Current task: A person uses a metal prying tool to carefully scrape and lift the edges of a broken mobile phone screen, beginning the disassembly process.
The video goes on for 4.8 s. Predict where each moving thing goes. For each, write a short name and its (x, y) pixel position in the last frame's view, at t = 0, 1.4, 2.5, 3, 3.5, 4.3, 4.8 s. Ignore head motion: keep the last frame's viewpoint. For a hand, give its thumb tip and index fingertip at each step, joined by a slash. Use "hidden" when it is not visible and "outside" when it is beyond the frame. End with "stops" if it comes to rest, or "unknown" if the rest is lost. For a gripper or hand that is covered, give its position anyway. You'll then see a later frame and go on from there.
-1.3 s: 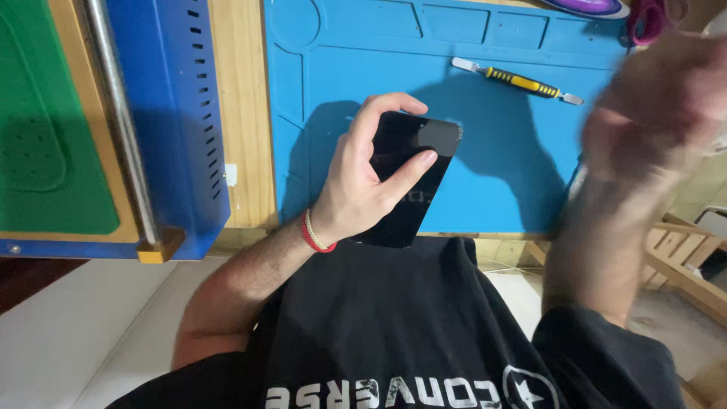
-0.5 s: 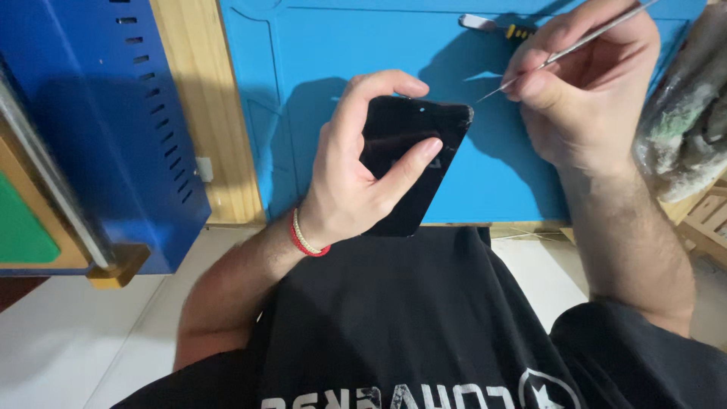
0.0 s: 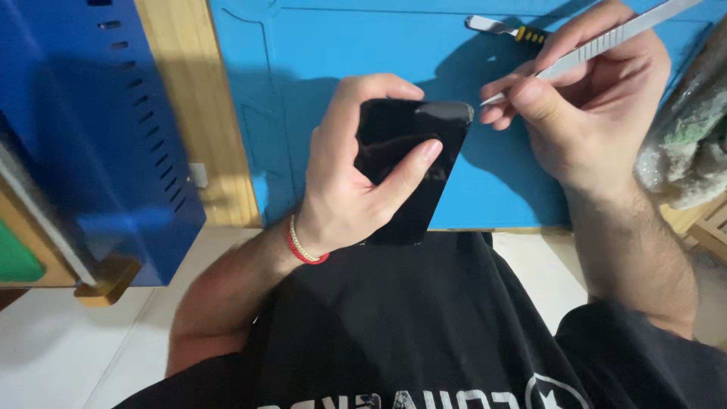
silver metal scalpel: (588, 50) (593, 76) (588, 82) (578, 76) stops
right hand: (518, 84)/(543, 65) (506, 99)/(536, 87) (508, 114)/(532, 95) (505, 99)/(539, 83) (499, 97)/(538, 81) (493, 103)/(517, 97) (504, 106)/(538, 84)

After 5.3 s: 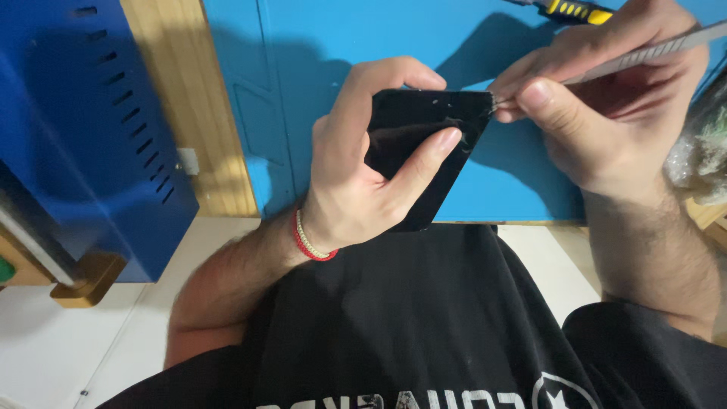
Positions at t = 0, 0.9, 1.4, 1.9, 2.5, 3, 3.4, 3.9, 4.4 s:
silver metal scalpel: (616, 65) (617, 72) (616, 65) (592, 202) (537, 189) (532, 190) (536, 188) (529, 187) (535, 192)
left hand: (450, 130)/(427, 83) (455, 137)/(434, 87) (448, 128)/(424, 79) (443, 116)/(421, 75) (451, 121)/(426, 77) (447, 121)/(428, 76) (452, 121)/(436, 77) (450, 113)/(432, 64) (452, 116)/(432, 68)
right hand: (525, 88)/(565, 71) (533, 106)/(566, 77) (535, 89)/(573, 66) (507, 142)/(520, 140) (499, 131)/(518, 144) (486, 141)/(509, 140) (488, 130)/(510, 136) (485, 127)/(501, 129) (502, 121)/(512, 135)

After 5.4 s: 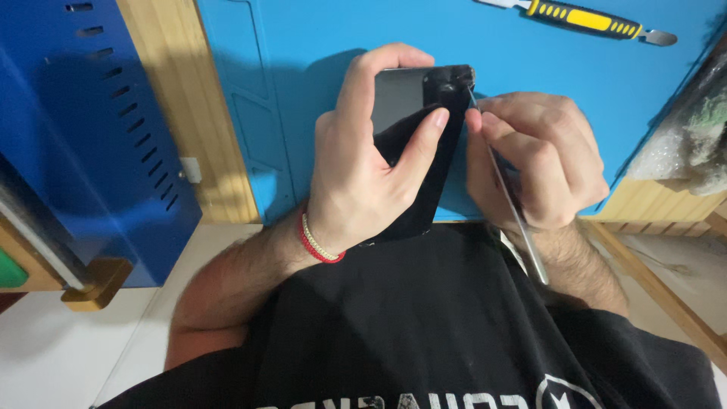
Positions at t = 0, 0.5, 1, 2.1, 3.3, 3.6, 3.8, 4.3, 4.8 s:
silver metal scalpel: (503, 181) (508, 181) (516, 183) (592, 143) (602, 80) (603, 85) (602, 82) (603, 73) (604, 79)
left hand: (438, 110)/(422, 64) (434, 110)/(414, 61) (437, 112)/(421, 67) (442, 117)/(423, 76) (445, 131)/(422, 86) (446, 134)/(422, 87) (448, 132)/(427, 86) (449, 137)/(432, 87) (450, 134)/(433, 88)
right hand: (475, 109)/(486, 125) (485, 108)/(490, 126) (484, 109)/(492, 130) (544, 108)/(577, 107) (524, 93)/(544, 83) (522, 96)/(549, 86) (517, 94)/(549, 86) (520, 98)/(551, 85) (522, 106)/(545, 96)

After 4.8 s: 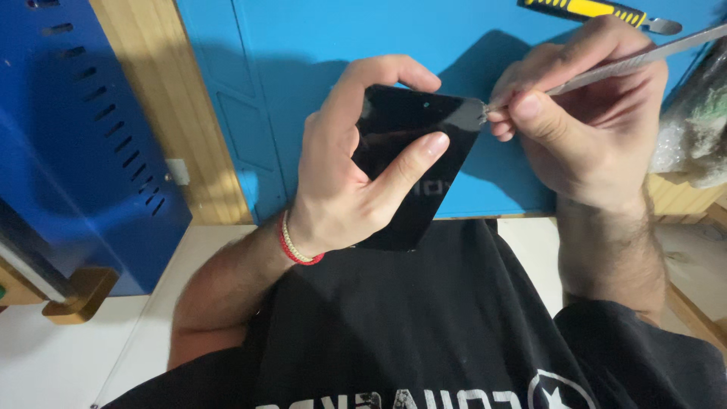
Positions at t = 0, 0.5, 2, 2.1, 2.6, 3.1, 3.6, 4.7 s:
right hand: (517, 100)/(541, 90) (515, 96)/(545, 84) (518, 99)/(528, 88) (518, 94)/(528, 86) (516, 93)/(533, 84) (516, 100)/(529, 90) (514, 105)/(526, 100) (505, 92)/(523, 96)

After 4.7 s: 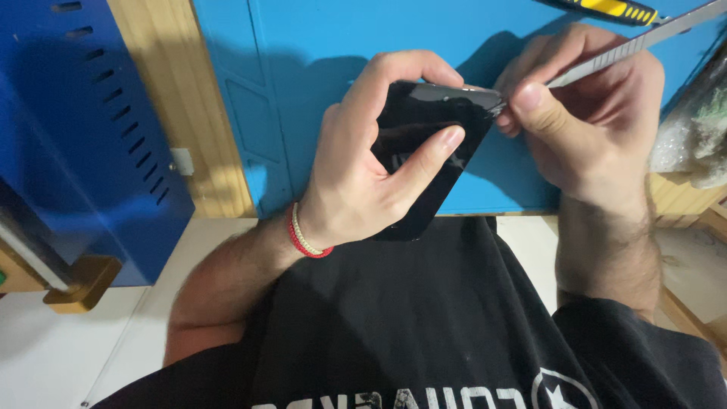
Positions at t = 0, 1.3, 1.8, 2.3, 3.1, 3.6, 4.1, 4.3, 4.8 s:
silver metal scalpel: (607, 58) (551, 194) (551, 195) (577, 187) (509, 200) (505, 198) (506, 197) (577, 187) (624, 101)
left hand: (460, 127)/(447, 82) (444, 118)/(432, 69) (449, 121)/(434, 71) (450, 123)/(440, 78) (449, 118)/(430, 70) (450, 116)/(431, 69) (451, 116)/(433, 65) (449, 117)/(432, 68) (457, 129)/(445, 82)
right hand: (518, 88)/(534, 93) (515, 152)/(519, 142) (540, 137)/(508, 147) (529, 144)/(518, 131) (495, 142)/(492, 134) (495, 143)/(489, 132) (493, 144)/(491, 130) (557, 138)/(546, 134) (577, 95)/(584, 100)

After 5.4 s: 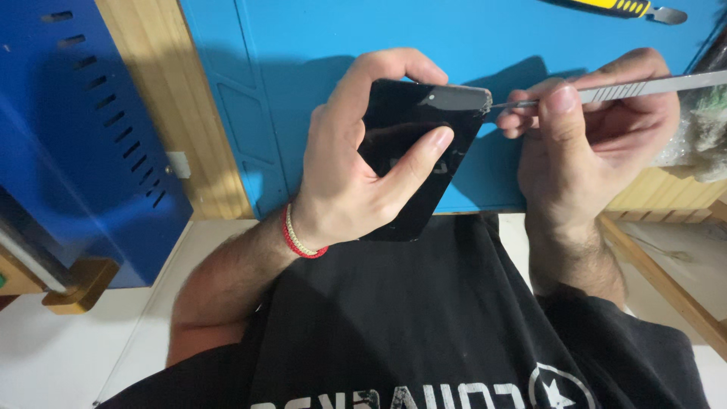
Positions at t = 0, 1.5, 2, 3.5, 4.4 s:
silver metal scalpel: (613, 92) (611, 85) (612, 86) (623, 109) (567, 208)
left hand: (447, 128)/(433, 85) (449, 133)/(437, 88) (451, 133)/(435, 87) (437, 119)/(416, 75) (442, 130)/(430, 80)
right hand: (560, 83)/(571, 92) (562, 83)/(575, 90) (561, 90)/(574, 92) (588, 102)/(595, 101) (519, 161)/(547, 169)

